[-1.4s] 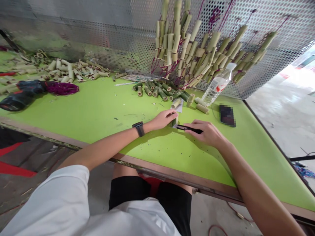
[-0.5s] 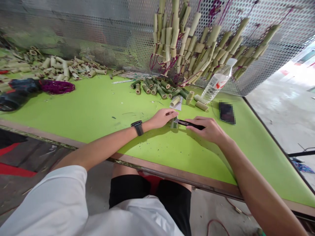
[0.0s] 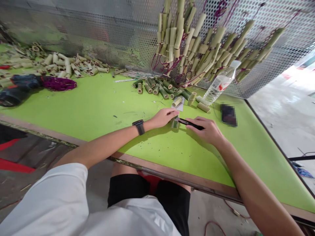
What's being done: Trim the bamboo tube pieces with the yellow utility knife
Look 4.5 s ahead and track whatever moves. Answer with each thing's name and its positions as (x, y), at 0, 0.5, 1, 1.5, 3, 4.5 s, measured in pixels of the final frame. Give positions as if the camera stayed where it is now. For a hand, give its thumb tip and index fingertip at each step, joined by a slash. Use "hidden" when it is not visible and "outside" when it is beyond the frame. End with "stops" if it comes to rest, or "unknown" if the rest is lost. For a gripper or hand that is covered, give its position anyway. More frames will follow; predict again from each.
yellow and black utility knife: (190, 124) (190, 124) (191, 126) (192, 127) (192, 127) (209, 129)
short green bamboo tube: (175, 122) (175, 122) (175, 122) (175, 122) (175, 120) (178, 116)
left hand: (180, 112)/(176, 119) (181, 112)/(176, 118) (181, 112)/(174, 120) (181, 113)/(173, 119) (180, 113)/(177, 114) (179, 117)/(177, 109)
right hand: (187, 125)/(184, 118) (186, 125)/(183, 119) (185, 127)/(182, 122) (186, 129)/(182, 124) (187, 130)/(184, 127) (243, 61)/(237, 73)

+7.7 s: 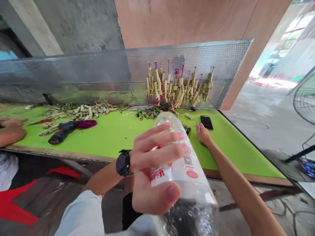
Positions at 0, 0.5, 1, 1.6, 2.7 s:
clear plastic water bottle: (181, 177) (181, 158) (178, 171) (182, 199) (184, 201)

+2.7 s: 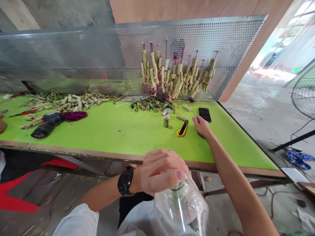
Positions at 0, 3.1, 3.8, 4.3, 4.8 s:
clear plastic water bottle: (180, 200) (160, 148) (169, 93) (160, 92) (163, 97)
white bottle cap: hidden hidden (179, 79) (172, 76) (175, 83)
left hand: (182, 180)/(191, 179) (171, 154)/(161, 131) (172, 99)/(172, 89) (168, 101)/(172, 95) (170, 107)/(173, 96)
right hand: (191, 116)/(193, 122) (186, 114)/(188, 118) (177, 80)/(178, 74) (175, 79)/(171, 74) (176, 86)/(181, 90)

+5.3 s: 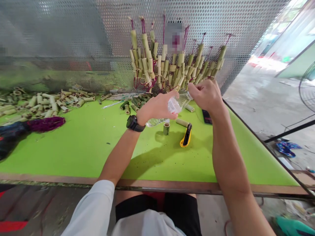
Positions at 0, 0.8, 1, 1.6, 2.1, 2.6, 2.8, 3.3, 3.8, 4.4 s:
yellow and black utility knife: (187, 135) (187, 135) (187, 135) (187, 135) (187, 136) (204, 129) (190, 129) (178, 132) (180, 133) (177, 132)
short green bamboo tube: (166, 128) (166, 128) (166, 128) (166, 128) (167, 128) (173, 128) (165, 122) (161, 123) (162, 122) (165, 125)
clear plastic water bottle: (182, 96) (200, 83) (200, 91) (192, 94) stops
white bottle cap: (191, 94) (217, 64) (213, 77) (198, 78) stops
right hand: (187, 79)/(186, 89) (185, 92)/(191, 89) (189, 98)/(196, 97) (183, 112)/(189, 110) (184, 129)/(187, 125) (191, 114)/(196, 109) (183, 116)/(187, 115) (175, 129)/(174, 131) (178, 131)/(181, 133) (174, 132)/(175, 130)

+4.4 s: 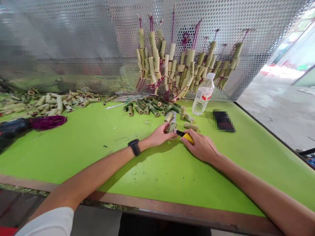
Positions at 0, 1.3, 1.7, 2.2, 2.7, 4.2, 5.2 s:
short green bamboo tube: (171, 128) (170, 132) (170, 132) (171, 133) (171, 132) (171, 134) (177, 134)
left hand: (179, 133)/(176, 126) (183, 138)/(176, 127) (183, 139)/(175, 129) (185, 140)/(176, 130) (186, 135)/(174, 130) (176, 129)/(172, 128) (176, 124)/(175, 131)

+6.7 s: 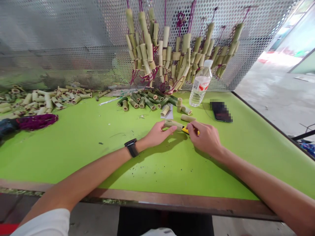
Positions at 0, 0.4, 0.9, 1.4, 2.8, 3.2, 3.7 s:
yellow and black utility knife: (190, 132) (189, 130) (190, 124) (189, 126) (191, 122) (189, 122) (187, 128)
short green bamboo tube: (173, 125) (170, 130) (170, 134) (173, 128) (170, 123) stops
left hand: (178, 127)/(179, 126) (178, 126)/(175, 129) (178, 132)/(167, 135) (177, 128)/(171, 136) (175, 125)/(171, 116) (175, 126)/(173, 120) (176, 126)/(174, 118)
right hand: (188, 125)/(189, 133) (184, 129)/(185, 122) (185, 124)/(188, 124) (183, 124)/(184, 116) (189, 116)/(190, 122) (190, 116)/(190, 115) (183, 128)/(183, 130)

